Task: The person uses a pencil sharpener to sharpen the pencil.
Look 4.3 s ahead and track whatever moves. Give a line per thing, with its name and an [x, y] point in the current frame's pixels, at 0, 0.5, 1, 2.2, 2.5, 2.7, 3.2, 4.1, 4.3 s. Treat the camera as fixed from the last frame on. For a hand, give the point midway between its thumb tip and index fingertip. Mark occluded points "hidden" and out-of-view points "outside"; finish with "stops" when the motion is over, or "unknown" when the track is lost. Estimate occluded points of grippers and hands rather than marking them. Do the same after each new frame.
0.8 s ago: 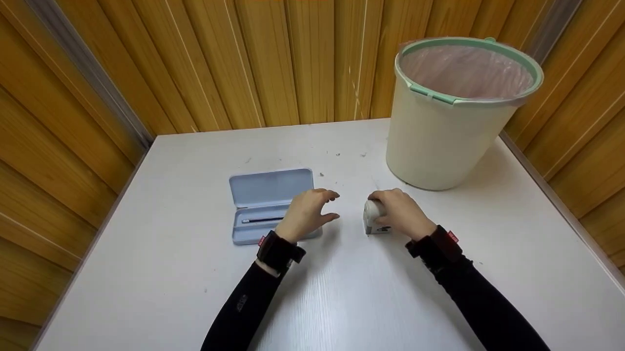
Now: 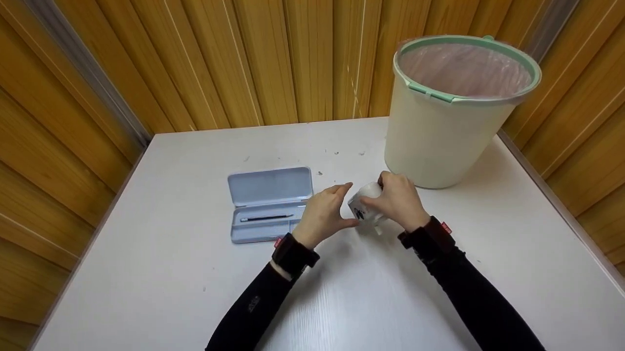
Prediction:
white pencil sharpener: [365, 204] [362, 204] [357, 203] [356, 194] [355, 192] [353, 191] [352, 190] [341, 184] [337, 181]
clear plastic shavings drawer: hidden hidden hidden hidden hidden hidden hidden [374, 188] [384, 178]
left hand: [360, 207] [362, 213] [355, 213] [360, 201] [356, 200] [355, 199] [353, 199] [344, 193] [341, 190]
right hand: [376, 198] [372, 198] [369, 198] [364, 195] [363, 191] [366, 195] [365, 200] [387, 192] [396, 182]

